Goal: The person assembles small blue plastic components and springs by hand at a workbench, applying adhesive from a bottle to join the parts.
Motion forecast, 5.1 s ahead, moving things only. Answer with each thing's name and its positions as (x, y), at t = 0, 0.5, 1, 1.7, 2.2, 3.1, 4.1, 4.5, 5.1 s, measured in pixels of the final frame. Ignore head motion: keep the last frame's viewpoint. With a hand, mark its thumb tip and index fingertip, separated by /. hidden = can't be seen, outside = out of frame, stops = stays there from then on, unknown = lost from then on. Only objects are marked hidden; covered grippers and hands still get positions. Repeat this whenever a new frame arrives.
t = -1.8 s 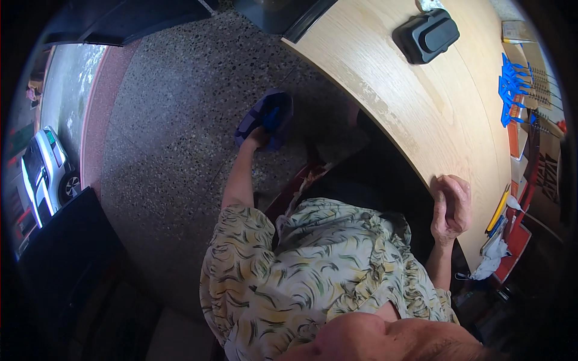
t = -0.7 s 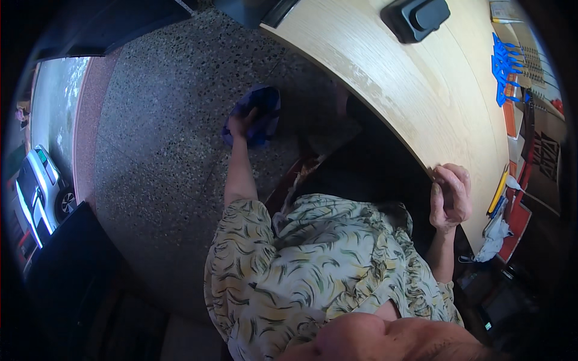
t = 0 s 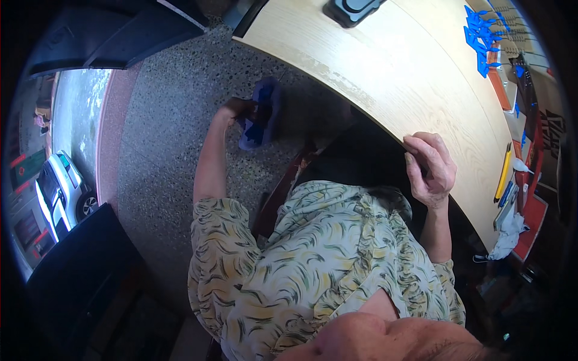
purple fabric bag: (260, 114) (247, 90) (239, 99) stops
spring antenna with blue base: hidden hidden hidden (494, 13) outside outside hidden hidden hidden
spring antenna with blue base: hidden hidden hidden hidden hidden (515, 37) outside (483, 5) (475, 0)
left hand: (255, 103)/(255, 109) (245, 76)/(244, 82) (210, 96)/(212, 82) (457, 33)/(456, 21) (444, 14)/(440, 7) outside outside outside outside
right hand: (410, 152)/(409, 138) (405, 153)/(405, 140) (393, 156)/(396, 143) (430, 144)/(429, 134) (471, 60)/(488, 52) (492, 35)/(506, 40) outside outside/(468, 3) (472, 7)/outside

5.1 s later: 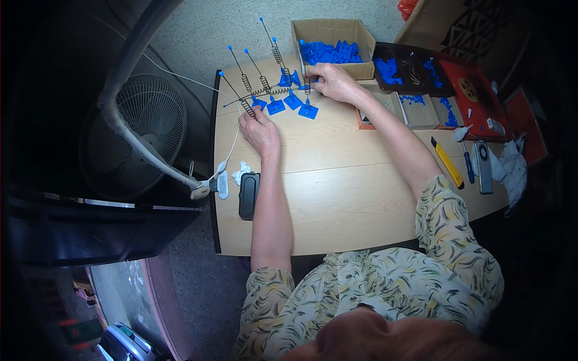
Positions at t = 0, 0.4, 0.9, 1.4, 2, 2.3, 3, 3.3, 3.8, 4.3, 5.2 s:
spring antenna with blue base: (247, 108) (249, 110) (250, 104) (252, 102) (253, 102) (254, 100) (257, 102) (256, 99) (259, 96) (264, 99) (264, 99)
spring antenna with blue base: (275, 56) (275, 56) (281, 50) (287, 45) (270, 62) stops
spring antenna with blue base: (278, 56) (278, 56) (283, 51) (289, 46) (272, 49) (285, 53) (289, 61) stops
spring antenna with blue base: (275, 91) (265, 89) (256, 68) (290, 28) (288, 31) (288, 31) (292, 31) (283, 37) (283, 49) stops
left hand: (257, 109)/(260, 110) (258, 109)/(250, 106) (258, 107)/(247, 104) (261, 104)/(249, 102) (262, 104)/(251, 102) (262, 103)/(251, 102) (264, 106)/(253, 101) (265, 104)/(252, 99) (272, 102)/(256, 96) (277, 103)/(242, 94) (316, 133)/(315, 126)
right hand: (317, 82)/(309, 75) (279, 86)/(273, 80) (276, 80)/(277, 76) (282, 59)/(291, 55) (266, 60)/(267, 49) (280, 63)/(288, 62) (290, 13)/(301, 22) (273, 20)/(282, 25) (277, 31)/(278, 32) (504, 81)/(494, 75) (448, 172)/(453, 167)

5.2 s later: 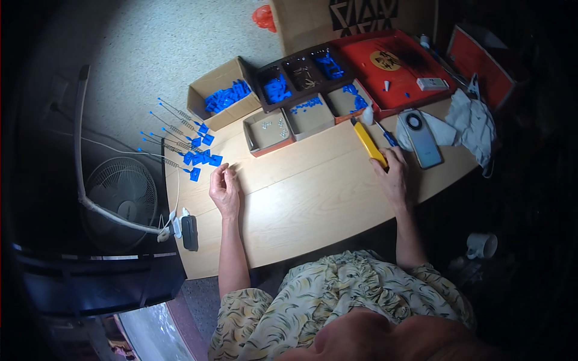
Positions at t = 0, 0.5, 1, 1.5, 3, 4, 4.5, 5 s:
white mug: (481, 245) (481, 245) (481, 245) (481, 245) (392, 172) (330, 269) (311, 271) (307, 285)
clear plastic wrap: hidden hidden hidden (491, 244) (395, 159) (157, 287) (133, 328) (133, 339)
left hand: (229, 170)/(228, 164) (230, 172)/(230, 169) (223, 168)/(233, 183) (231, 168)/(236, 183) (402, 234)/(437, 234) outside outside outside
right hand: (373, 160)/(379, 152) (373, 160)/(379, 150) (373, 157)/(381, 167) (466, 216)/(473, 210) (419, 244)/(401, 241) (350, 333)/(355, 319) (332, 358)/(335, 341) (334, 352)/(346, 343)

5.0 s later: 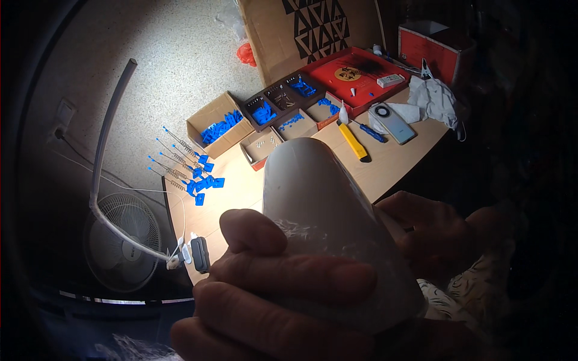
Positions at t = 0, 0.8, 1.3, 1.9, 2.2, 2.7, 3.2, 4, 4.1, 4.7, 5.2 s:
white mug: (330, 221) (358, 223) (404, 158) (471, 172) (483, 192) (478, 199) stops
clear plastic wrap: (144, 349) (158, 341) (410, 196) hidden hidden hidden hidden hidden hidden hidden hidden
left hand: (315, 352)/(277, 327) (234, 227)/(264, 190) (414, 192)/(428, 176) (385, 215)/(400, 208) (368, 228)/(376, 224) (363, 230)/(370, 228) (360, 226)/(366, 224) (358, 230)/(350, 227) (357, 231)/(348, 227) (341, 253)/(338, 252) (341, 258)/(338, 255)
right hand: (381, 288)/(387, 260) (392, 269)/(392, 253) (406, 201)/(397, 210) (464, 184)/(458, 185) (476, 194)/(472, 195) (469, 206)/(470, 205) (436, 155)/(432, 156) (386, 129)/(380, 141) (382, 130)/(377, 141) (380, 127)/(378, 135) (389, 127)/(387, 140)

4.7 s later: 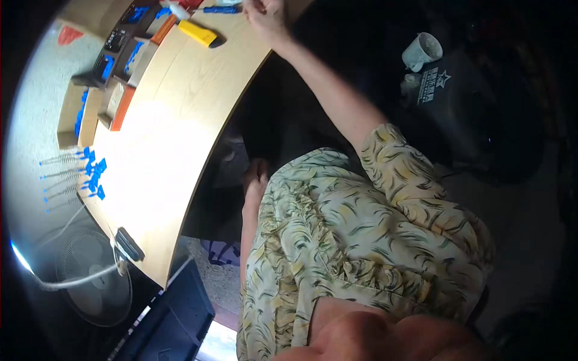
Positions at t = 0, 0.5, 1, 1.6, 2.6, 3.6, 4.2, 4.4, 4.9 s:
blue slotted plastic base: hidden hidden hidden hidden hidden hidden (81, 91) (101, 118) (155, 134)
left hand: (265, 161)/(263, 161) (270, 166)/(267, 163) (251, 197)/(249, 198) (235, 175)/(217, 171) (253, 215)/(247, 213) (97, 89)/(92, 84) (79, 95)/(79, 100) (93, 120)/(99, 116) (149, 133)/(154, 126)
right hand: outside/(251, 7) outside/(264, 9) outside/(247, 10) outside/(257, 1) outside/(265, 9) (267, 9)/(273, 17) (267, 10)/(272, 18) (235, 15)/(239, 16) (122, 56)/(117, 53)

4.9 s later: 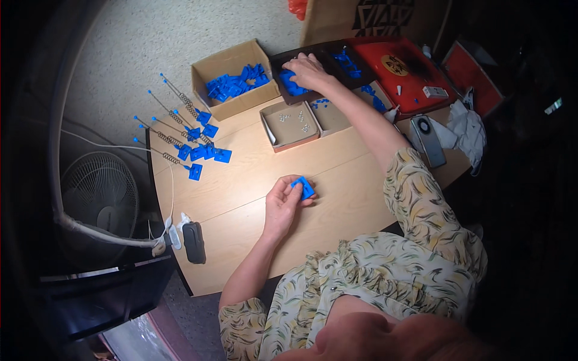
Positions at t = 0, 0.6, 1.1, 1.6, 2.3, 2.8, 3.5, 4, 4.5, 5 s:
blue slotted plastic base: (303, 188) (296, 177) (293, 171) (296, 180) (295, 185) (301, 183) (282, 188) (276, 187) stops
blue square plate with hole: hidden (292, 70) (319, 161) (315, 168) (315, 168) (315, 168) (315, 168) (316, 170) (315, 175) (305, 179)
small white glue bottle: (391, 115) (391, 115) (391, 115) (391, 115) (391, 115) (387, 111) (356, 141) (354, 141) (337, 165) (330, 170)
left hand: (300, 184)/(303, 179) (288, 175)/(295, 163) (285, 173)/(290, 158) (291, 182)/(291, 167) (290, 188)/(290, 173) (290, 186)/(296, 170) (277, 182)/(277, 178) (318, 177)/(307, 164) (304, 174)/(308, 162) (288, 171)/(311, 160)
right hand: (290, 76)/(285, 68) (290, 74)/(287, 67) (323, 159)/(324, 160) (349, 170)/(350, 172) (401, 143)/(408, 135) (383, 116)/(389, 116) (352, 148)/(355, 139) (348, 153)/(349, 142) (340, 177)/(330, 165) (340, 178)/(330, 164)

